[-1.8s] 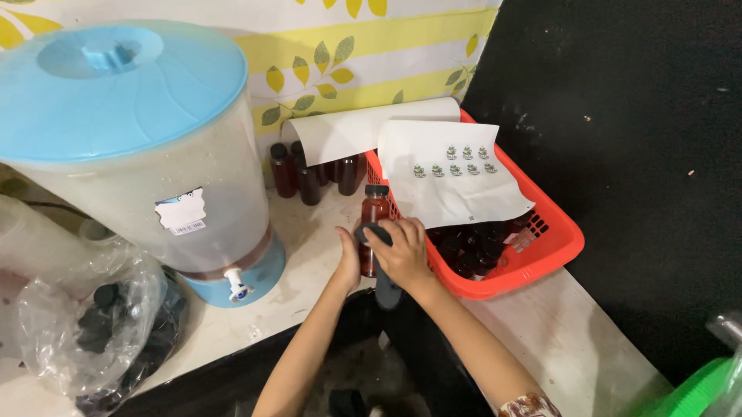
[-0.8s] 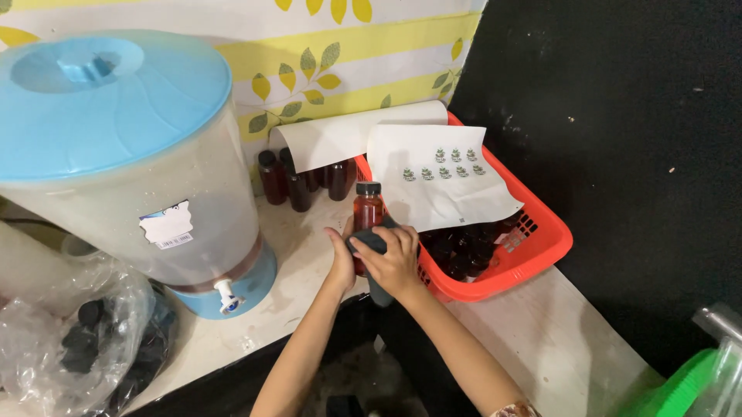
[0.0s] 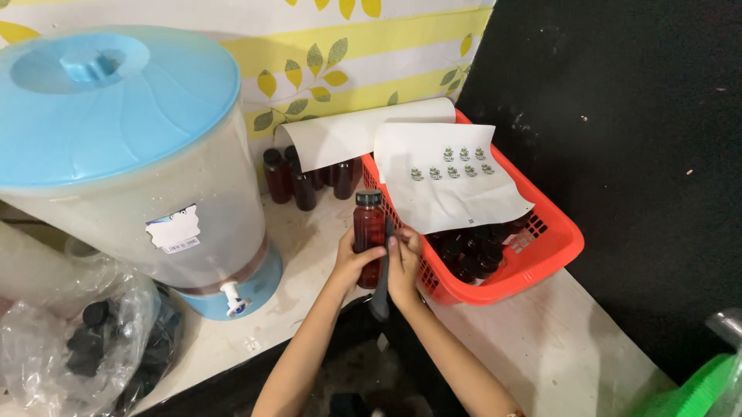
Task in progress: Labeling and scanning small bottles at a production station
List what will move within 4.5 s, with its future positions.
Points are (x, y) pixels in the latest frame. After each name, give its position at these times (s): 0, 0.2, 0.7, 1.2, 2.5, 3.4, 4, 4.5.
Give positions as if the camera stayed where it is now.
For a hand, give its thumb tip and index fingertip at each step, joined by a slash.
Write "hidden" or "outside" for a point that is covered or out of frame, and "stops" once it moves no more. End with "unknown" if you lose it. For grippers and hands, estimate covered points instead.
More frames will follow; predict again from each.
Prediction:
small black-capped bottle of red-brown liquid: (370, 239) (372, 229) (377, 233) (366, 215) (383, 236) (392, 244) (388, 235) (392, 232)
dark grey wiping cloth: (384, 272) (370, 287) (370, 292) (376, 279) (404, 257) (379, 306) (387, 300) (397, 265)
left hand: (391, 248)/(379, 224) (392, 240)/(380, 214) (398, 244)/(370, 213) (378, 218)/(358, 199) (332, 241)/(382, 220) (411, 265)/(391, 234) (407, 249)/(381, 213) (366, 234)/(381, 209)
right hand: (393, 239)/(384, 235) (393, 241)/(389, 231) (384, 230)/(371, 231) (388, 244)/(391, 243) (378, 289)/(374, 274) (405, 253)/(407, 245) (402, 253)/(401, 247) (386, 263)/(381, 254)

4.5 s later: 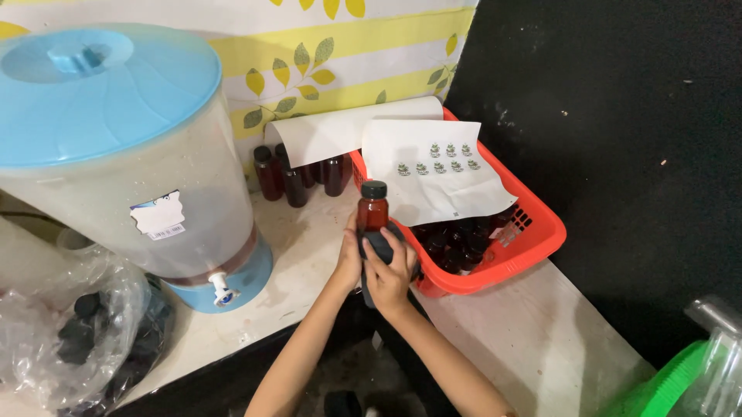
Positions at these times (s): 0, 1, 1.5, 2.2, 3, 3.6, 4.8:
small black-capped bottle of red-brown liquid: (372, 220) (370, 220) (372, 232) (366, 216) (357, 235) (359, 227) (348, 227)
dark grey wiping cloth: (378, 253) (371, 242) (384, 232) (378, 242) (372, 252) (361, 288) (370, 261)
left hand: (346, 221)/(363, 199) (367, 236)/(370, 224) (347, 215)/(375, 203) (321, 212)/(356, 193) (338, 225)/(361, 207) (377, 239)/(343, 216) (355, 221)/(352, 210)
right hand: (367, 252)/(362, 242) (361, 240)/(361, 220) (372, 222)/(376, 206) (353, 256)/(349, 242) (371, 235)/(376, 215) (378, 230)/(369, 226) (363, 236)/(380, 220)

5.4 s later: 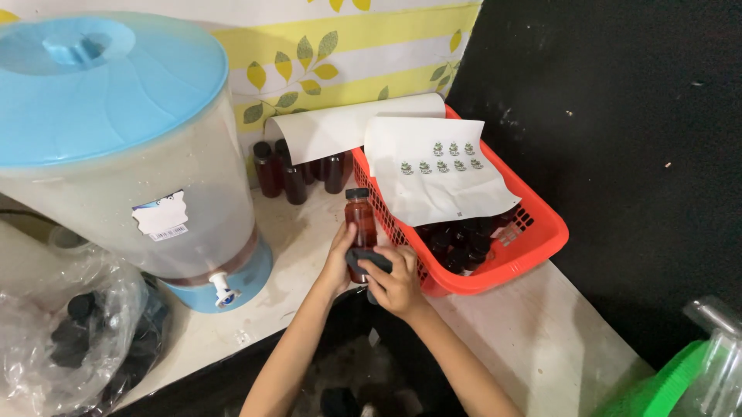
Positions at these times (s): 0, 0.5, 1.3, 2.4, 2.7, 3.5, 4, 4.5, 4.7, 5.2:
small black-capped bottle of red-brown liquid: (361, 233) (365, 238) (366, 246) (361, 231) (369, 234) (370, 224) (369, 251) (364, 228) (361, 230) (369, 233)
dark grey wiping cloth: (369, 263) (366, 231) (378, 223) (374, 243) (371, 236) (366, 264) (382, 233) (370, 284) (372, 284) (373, 290)
left hand: (354, 222)/(359, 214) (316, 215)/(361, 208) (331, 211)/(365, 211) (355, 208)/(366, 207) (363, 217)/(374, 215) (354, 211)/(367, 211) (379, 236)/(376, 219) (377, 228)/(363, 195) (382, 239)/(359, 207) (395, 242)/(364, 215)
right hand: (365, 274)/(357, 261) (362, 240)/(358, 226) (370, 218)/(369, 203) (376, 242)/(378, 225) (370, 244)/(369, 227) (363, 272)/(359, 256) (382, 228)/(387, 212) (377, 237)/(370, 229) (377, 221)/(366, 220) (379, 241)/(362, 241)

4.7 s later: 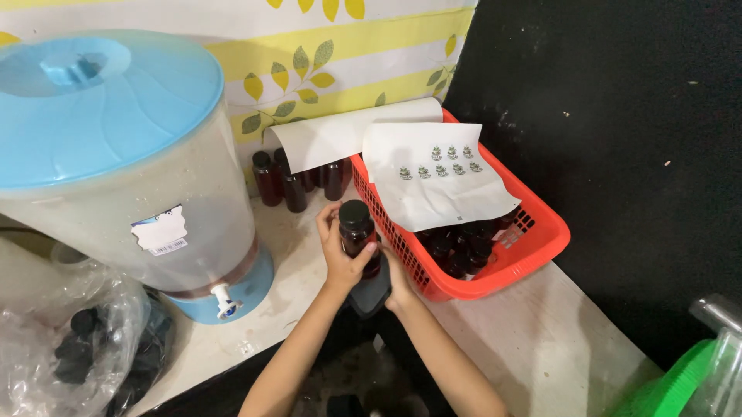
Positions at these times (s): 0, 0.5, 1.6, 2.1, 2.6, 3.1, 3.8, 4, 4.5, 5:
small black-capped bottle of red-brown liquid: (358, 236) (367, 239) (376, 242) (377, 236) (368, 231) (349, 219) (364, 240) (360, 225) (367, 251) (365, 241)
dark grey wiping cloth: (371, 290) (372, 296) (388, 273) (378, 295) (375, 297) (381, 255) (386, 242) (377, 257) (382, 219) (388, 245)
left hand: (379, 245)/(356, 213) (393, 247)/(360, 221) (398, 250)/(373, 217) (400, 247)/(375, 218) (385, 242)/(354, 216) (354, 217)/(340, 199) (354, 218)/(371, 219) (354, 213)/(360, 209) (352, 236)/(367, 237) (362, 232)/(354, 217)
right hand: (374, 226)/(364, 226) (377, 247)/(360, 247) (397, 234)/(388, 223) (375, 245)/(372, 237) (377, 233)/(357, 238) (369, 266)/(371, 250) (381, 254)/(381, 238) (362, 284)/(352, 269) (372, 228)/(370, 211) (385, 236)/(380, 233)

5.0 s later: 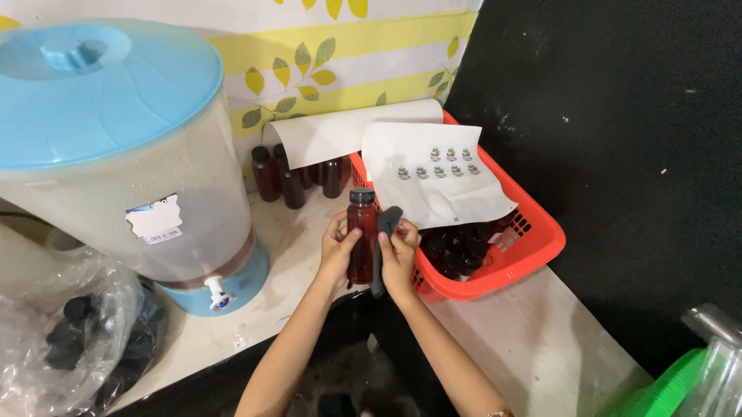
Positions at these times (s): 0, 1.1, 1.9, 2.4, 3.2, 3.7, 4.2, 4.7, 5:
small black-capped bottle of red-brown liquid: (362, 236) (360, 257) (347, 225) (363, 249) (351, 246) (364, 257) (370, 244) (359, 250) (346, 243)
dark grey wiping cloth: (385, 241) (371, 233) (369, 264) (372, 238) (369, 274) (382, 252) (377, 263) (381, 278) (371, 278)
left hand: (359, 228)/(353, 212) (370, 245)/(372, 231) (345, 213)/(338, 200) (354, 224)/(366, 220) (345, 227)/(352, 226) (365, 230)/(370, 221) (372, 235)/(370, 218) (351, 226)/(363, 229) (328, 219)/(343, 216)
right hand: (383, 232)/(377, 230) (368, 225)/(370, 209) (367, 267)/(369, 252) (361, 241)/(358, 224) (361, 280)/(359, 262) (382, 242)/(385, 230) (371, 269)/(365, 256) (381, 255)/(379, 255) (368, 279)/(368, 264)

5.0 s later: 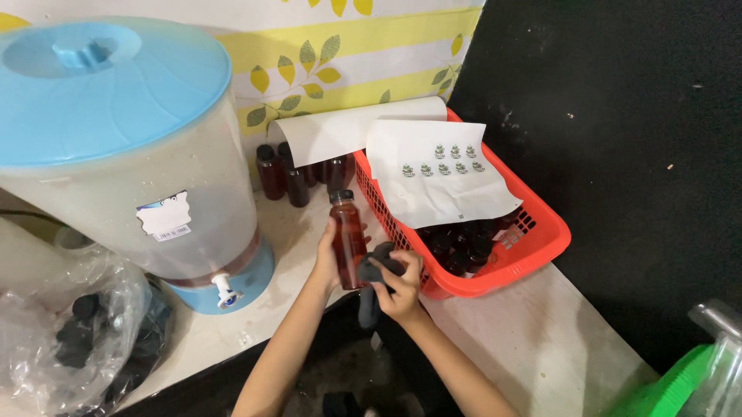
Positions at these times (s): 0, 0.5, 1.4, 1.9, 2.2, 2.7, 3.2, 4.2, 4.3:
small black-capped bottle of red-brown liquid: (349, 241) (359, 265) (362, 258) (360, 250) stops
dark grey wiping cloth: (374, 276) (370, 240) (358, 239) (372, 238) (357, 240) (360, 244) (364, 248) (363, 258) (365, 262)
left hand: (331, 217)/(345, 215) (361, 239)/(370, 240) (368, 259)/(358, 239) (359, 264)/(356, 237) (357, 262)/(352, 239) stops
right hand: (372, 277)/(371, 262) (369, 235)/(369, 221) (358, 251)/(358, 239) (370, 244)/(379, 242) (354, 252)/(352, 237) (361, 248)/(370, 241) (364, 242)/(373, 236) (368, 240)/(380, 244) (368, 247)/(378, 250)

